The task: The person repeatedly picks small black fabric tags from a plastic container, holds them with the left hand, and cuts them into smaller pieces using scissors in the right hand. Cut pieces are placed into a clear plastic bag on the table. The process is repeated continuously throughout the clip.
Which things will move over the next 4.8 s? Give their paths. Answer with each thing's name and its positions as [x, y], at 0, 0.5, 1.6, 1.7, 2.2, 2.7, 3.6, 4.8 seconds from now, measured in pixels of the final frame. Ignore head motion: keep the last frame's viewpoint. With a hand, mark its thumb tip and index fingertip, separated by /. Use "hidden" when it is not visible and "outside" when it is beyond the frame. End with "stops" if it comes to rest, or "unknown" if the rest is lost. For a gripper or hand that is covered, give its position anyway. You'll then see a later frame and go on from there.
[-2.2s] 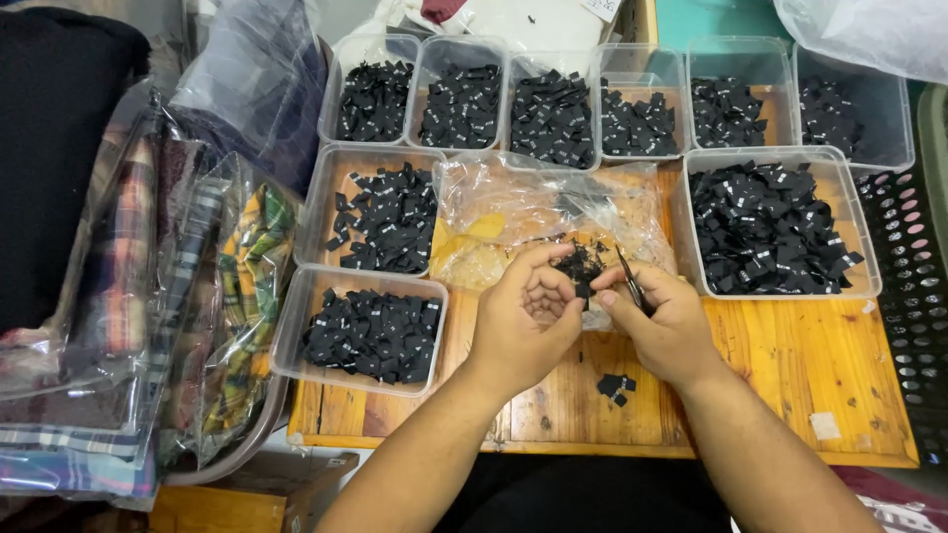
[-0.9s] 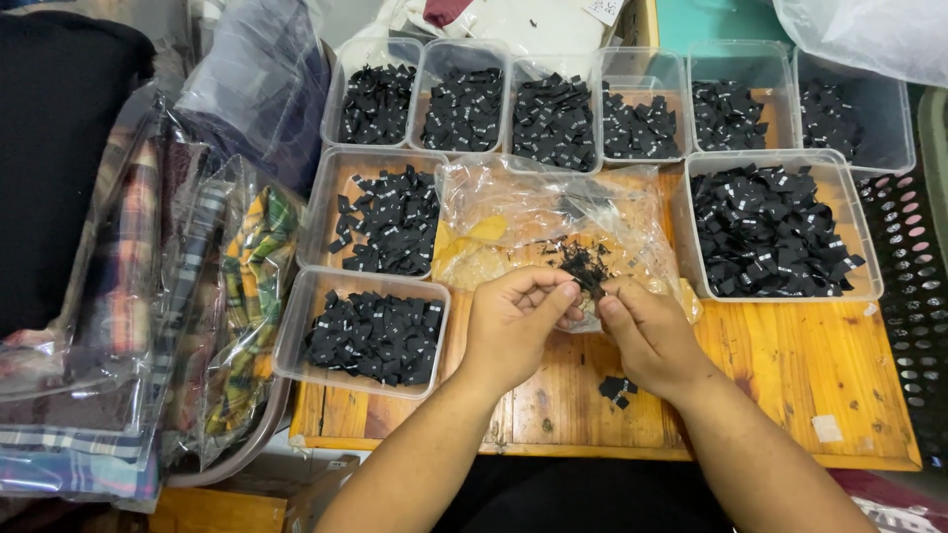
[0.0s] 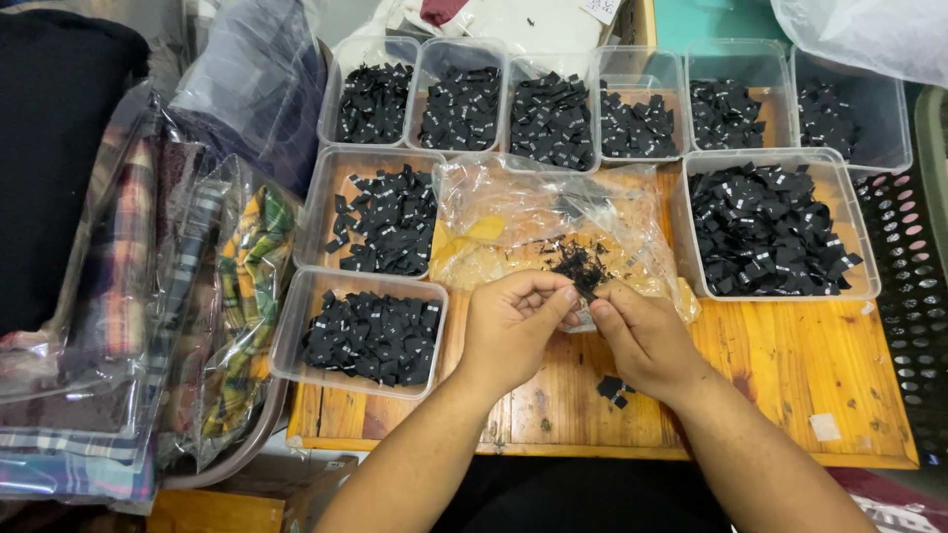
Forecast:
small black thread scissors: [590, 295] [588, 291] [592, 290] [591, 290] [587, 292] [638, 303] [653, 302] [641, 308]
left hand: [573, 291]/[577, 288] [568, 289]/[573, 288] [564, 288]/[572, 286] [564, 288]/[571, 287] [566, 289]/[574, 285] [544, 275]/[578, 272] [404, 251]/[406, 241] [393, 312]/[405, 283]
right hand: [600, 301]/[588, 324] [597, 296]/[591, 328] [605, 292]/[594, 322] [605, 294]/[593, 324] [595, 298]/[589, 324] [679, 295]/[612, 293] [628, 302]/[623, 280] [609, 308]/[603, 292]

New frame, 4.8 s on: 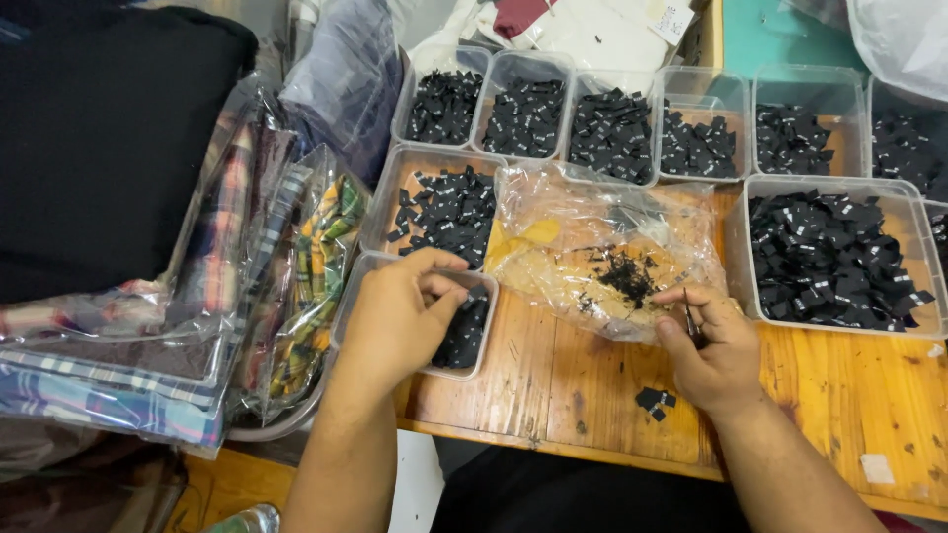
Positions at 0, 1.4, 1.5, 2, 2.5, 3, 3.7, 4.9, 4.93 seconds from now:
small black thread scissors: [692, 321] [894, 140] [894, 132] outside outside [727, 296] [692, 293] [687, 289] [686, 289]
small black fabric tag: [647, 398] hidden hidden hidden hidden [647, 290] [637, 298] [639, 286] [638, 286]
left hand: [454, 298]/[467, 273] [668, 414]/[666, 395] [661, 421]/[662, 395] [652, 409]/[650, 412] [678, 392]/[668, 408] [629, 305]/[638, 283] [606, 288]/[634, 286] [631, 290]/[632, 282] [628, 289]/[629, 280]
right hand: [659, 318]/[654, 302] [860, 138]/[857, 162] [861, 127]/[855, 157] [909, 125]/[912, 133] outside [684, 297]/[681, 281] [651, 291]/[643, 283] [664, 291]/[652, 299] [665, 290]/[652, 300]

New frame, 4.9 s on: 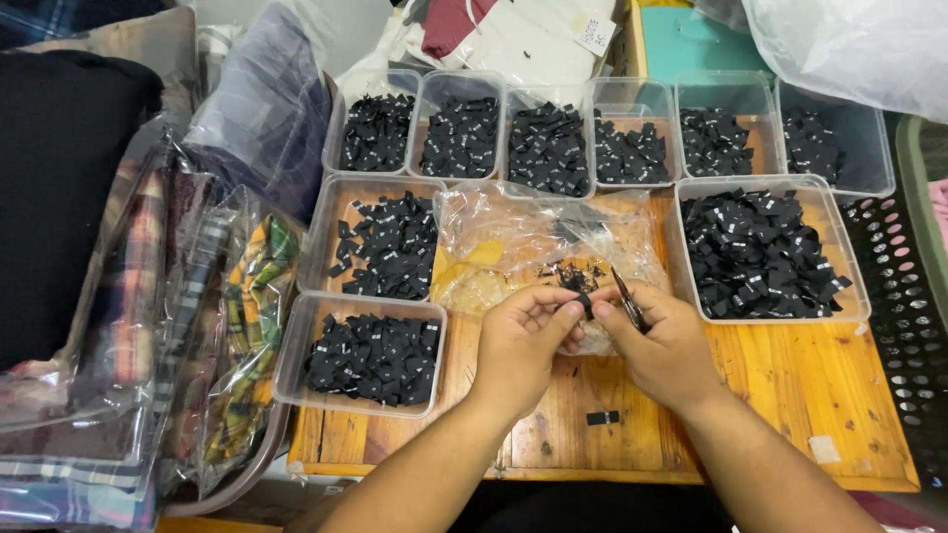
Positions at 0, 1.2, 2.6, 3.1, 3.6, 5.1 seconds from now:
small black thread scissors: [630, 302] [588, 314] stops
right hand: [610, 306]/[600, 316] [601, 326]/[598, 352] [597, 323]/[598, 354] [606, 317]/[598, 355] [600, 323]/[595, 350] [596, 329]/[594, 350]

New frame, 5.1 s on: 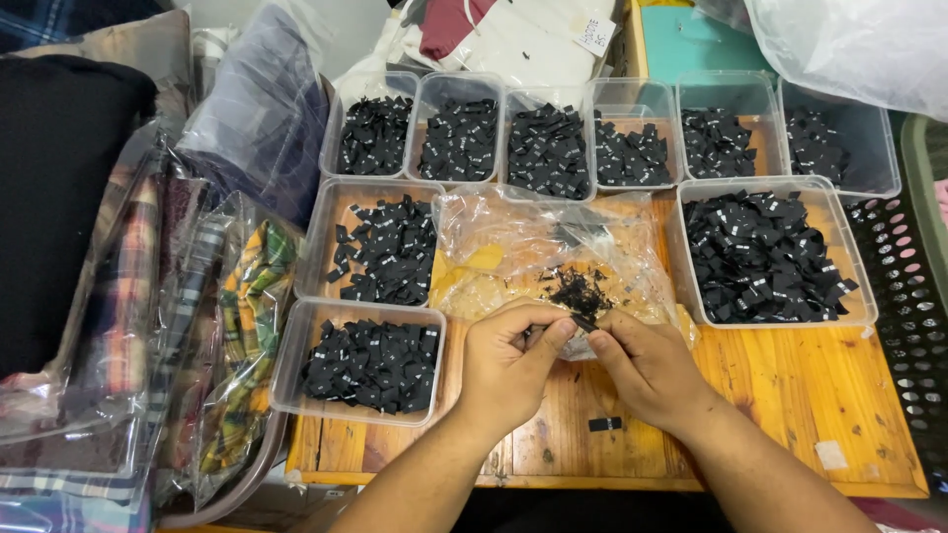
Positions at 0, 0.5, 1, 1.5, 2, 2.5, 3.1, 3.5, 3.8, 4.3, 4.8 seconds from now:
small black thread scissors: [585, 323] [624, 321] [635, 305] [713, 291] outside [894, 151] [604, 326] [594, 323] [639, 299] stops
small black fabric tag: [575, 320] [582, 317] [586, 302] [634, 295] [872, 123] hidden hidden hidden hidden hidden hidden
small black fabric tag: hidden hidden [539, 332] [534, 328] [542, 324] [550, 332] [563, 342] [559, 341] [585, 307] stops
left hand: [573, 320]/[576, 319] [584, 321]/[590, 307] [576, 319]/[580, 286] [519, 304]/[555, 272] [546, 312]/[561, 275] [538, 309]/[573, 273] [534, 326]/[551, 263] [541, 333]/[526, 252] [550, 325]/[584, 288] [575, 322]/[581, 294] [579, 321]/[583, 307]
right hand: [597, 333]/[595, 353] [596, 328]/[590, 318] [601, 317]/[598, 313] [667, 291]/[658, 301] [892, 123]/[896, 129] [876, 148]/[882, 136] [575, 340]/[578, 312] [566, 335]/[570, 324] [600, 309]/[604, 299] [597, 315]/[594, 296] [599, 313]/[595, 301]

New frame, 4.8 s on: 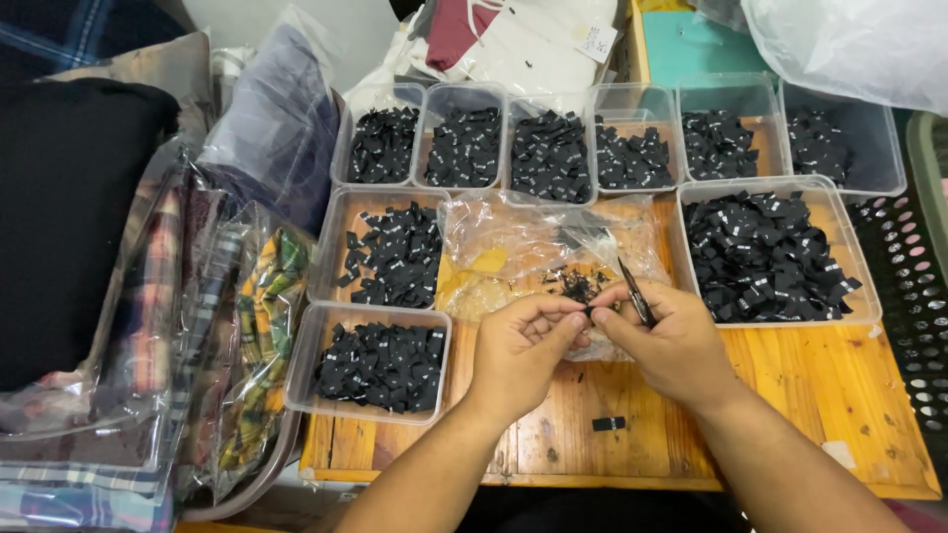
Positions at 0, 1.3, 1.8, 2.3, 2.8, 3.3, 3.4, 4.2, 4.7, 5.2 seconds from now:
small black thread scissors: [637, 296] [585, 321] [584, 324] [585, 324] [584, 326] [585, 328] [587, 328] [605, 313] [630, 322] [634, 308]
left hand: [579, 319]/[583, 305] [565, 316]/[571, 312] [569, 323]/[575, 315] [569, 324]/[575, 319] [569, 324]/[576, 320] [567, 324]/[576, 321] [568, 325]/[577, 323] [572, 321]/[575, 306] [570, 319]/[569, 309] [561, 317]/[561, 288]
right hand: [599, 311]/[596, 299] [601, 334]/[600, 361] [600, 333]/[600, 362] [598, 337]/[598, 359] [600, 337]/[598, 360] [601, 337]/[604, 361] [600, 337]/[605, 362] [608, 325]/[588, 328] [596, 330]/[593, 321] [602, 312]/[600, 312]

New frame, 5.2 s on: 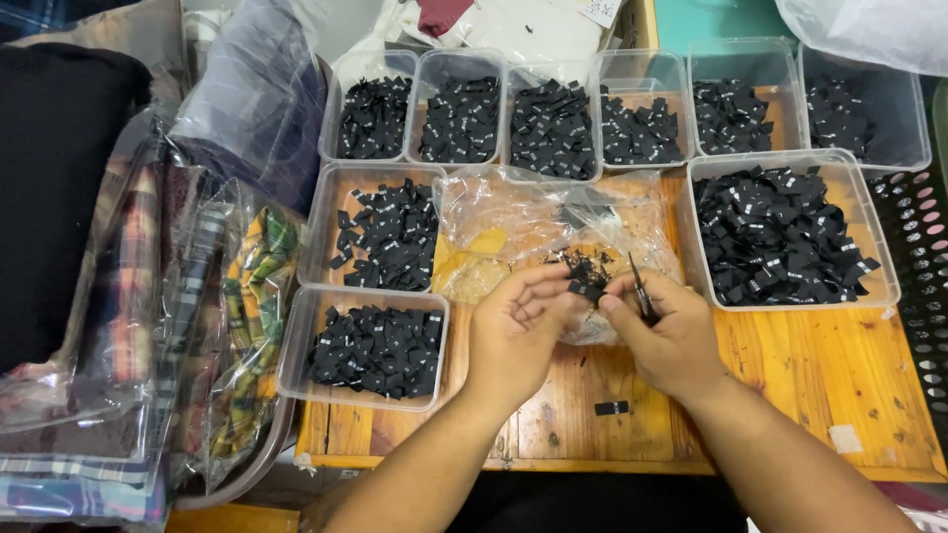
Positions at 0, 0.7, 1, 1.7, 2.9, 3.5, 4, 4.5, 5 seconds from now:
small black thread scissors: [641, 292] [634, 294] [632, 290] [586, 304] [585, 304] [586, 305] [585, 304] [609, 297] [636, 289]
left hand: [565, 301]/[566, 271] [584, 303]/[595, 286] [571, 300]/[579, 287] [563, 294]/[567, 289] [567, 297]/[569, 292] [567, 301]/[570, 295] [570, 303]/[573, 295] [568, 299]/[574, 285] [552, 312]/[584, 290]
right hand: [608, 296]/[606, 295] [605, 307]/[603, 304] [609, 299]/[601, 288] [595, 309]/[583, 330] [598, 308]/[583, 332] [601, 307]/[588, 334] [598, 308]/[591, 336] [619, 301]/[595, 316] [599, 295]/[595, 280]

